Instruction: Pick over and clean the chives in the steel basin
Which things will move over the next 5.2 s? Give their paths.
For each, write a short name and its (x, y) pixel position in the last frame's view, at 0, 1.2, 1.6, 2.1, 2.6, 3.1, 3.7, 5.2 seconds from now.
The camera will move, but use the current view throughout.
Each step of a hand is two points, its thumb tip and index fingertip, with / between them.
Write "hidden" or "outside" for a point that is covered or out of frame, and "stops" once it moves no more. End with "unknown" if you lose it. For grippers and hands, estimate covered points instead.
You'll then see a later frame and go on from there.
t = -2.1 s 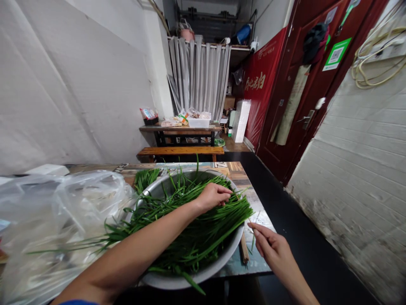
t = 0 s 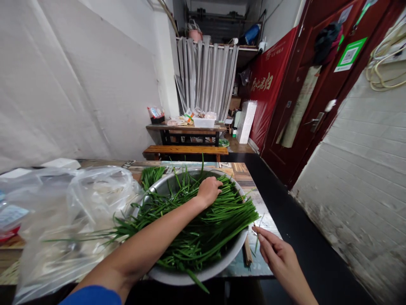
left hand: (221, 191)/(223, 189) (235, 198)/(240, 195) (236, 198)/(240, 195) (237, 200)/(240, 196) (237, 201)/(241, 199) (223, 190)/(223, 186) (223, 193)/(225, 191) (236, 195)/(237, 194)

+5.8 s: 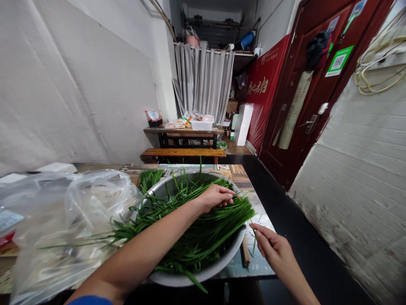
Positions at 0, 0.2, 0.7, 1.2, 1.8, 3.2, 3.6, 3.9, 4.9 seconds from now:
left hand: (233, 197)/(236, 196) (234, 197)/(237, 196) (235, 205)/(239, 202) (226, 206)/(226, 205) (228, 189)/(230, 192) (236, 205)/(239, 202) (216, 195)/(217, 195) (216, 195)/(216, 195) (233, 190)/(236, 191)
right hand: (255, 232)/(247, 226) (255, 232)/(248, 226) (254, 231)/(247, 225) (257, 246)/(249, 235) (257, 241)/(250, 231) (255, 235)/(247, 226) (257, 242)/(250, 233) (256, 241)/(249, 233) (255, 232)/(247, 224)

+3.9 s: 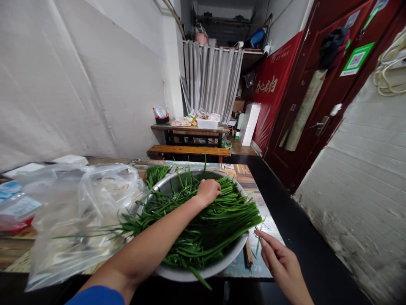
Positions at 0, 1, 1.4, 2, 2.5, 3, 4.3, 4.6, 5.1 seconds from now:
left hand: (221, 193)/(221, 194) (239, 189)/(241, 190) (239, 191)/(241, 194) (241, 193)/(242, 195) (241, 193)/(243, 195) (241, 195)/(243, 196) (228, 194)/(230, 195) (235, 194)/(239, 194) (237, 195)/(241, 193)
right hand: (261, 242)/(253, 233) (260, 232)/(251, 225) (260, 233)/(251, 225) (260, 233)/(251, 225) (260, 234)/(251, 226) (260, 234)/(250, 226) (261, 243)/(253, 235) (261, 234)/(253, 226) (260, 231)/(252, 225)

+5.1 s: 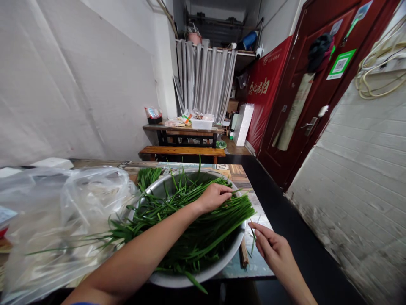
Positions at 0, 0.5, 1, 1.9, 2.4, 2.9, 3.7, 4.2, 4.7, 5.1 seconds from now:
bunch of chives on a bamboo skewer: (225, 219) (224, 220) (224, 220) (218, 219) (213, 217) (224, 230) (227, 223) (226, 218) stops
left hand: (232, 195)/(236, 194) (232, 195)/(236, 193) (233, 196)/(236, 193) (236, 201)/(237, 203) (236, 194)/(239, 200) (220, 185)/(221, 185) (233, 194)/(234, 194) (223, 182)/(224, 182) (236, 189)/(237, 187) (236, 190)/(237, 187)
right hand: (255, 232)/(247, 225) (254, 231)/(247, 224) (254, 231)/(246, 224) (256, 223)/(246, 216) (250, 212)/(241, 206) (258, 254)/(252, 248) (260, 234)/(252, 228) (257, 225)/(249, 221) (256, 220)/(248, 218) (257, 221)/(247, 218)

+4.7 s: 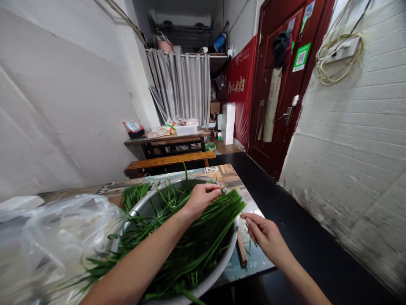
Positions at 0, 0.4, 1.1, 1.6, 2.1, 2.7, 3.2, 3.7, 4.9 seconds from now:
single chive stalk: hidden hidden hidden (204, 179) (197, 169) (222, 192) (221, 193) (222, 192) (224, 196)
left hand: (222, 192)/(224, 189) (223, 193)/(224, 189) (224, 196)/(226, 192) (208, 185)/(208, 185) (200, 172)/(201, 174) (220, 197)/(226, 192) (221, 194)/(225, 193) (221, 195)/(226, 191) (220, 200)/(227, 195)
right hand: (246, 219)/(239, 218) (246, 220)/(238, 218) (246, 222)/(238, 219) (248, 229)/(241, 227) (251, 232)/(243, 230) (248, 225)/(241, 221) stops

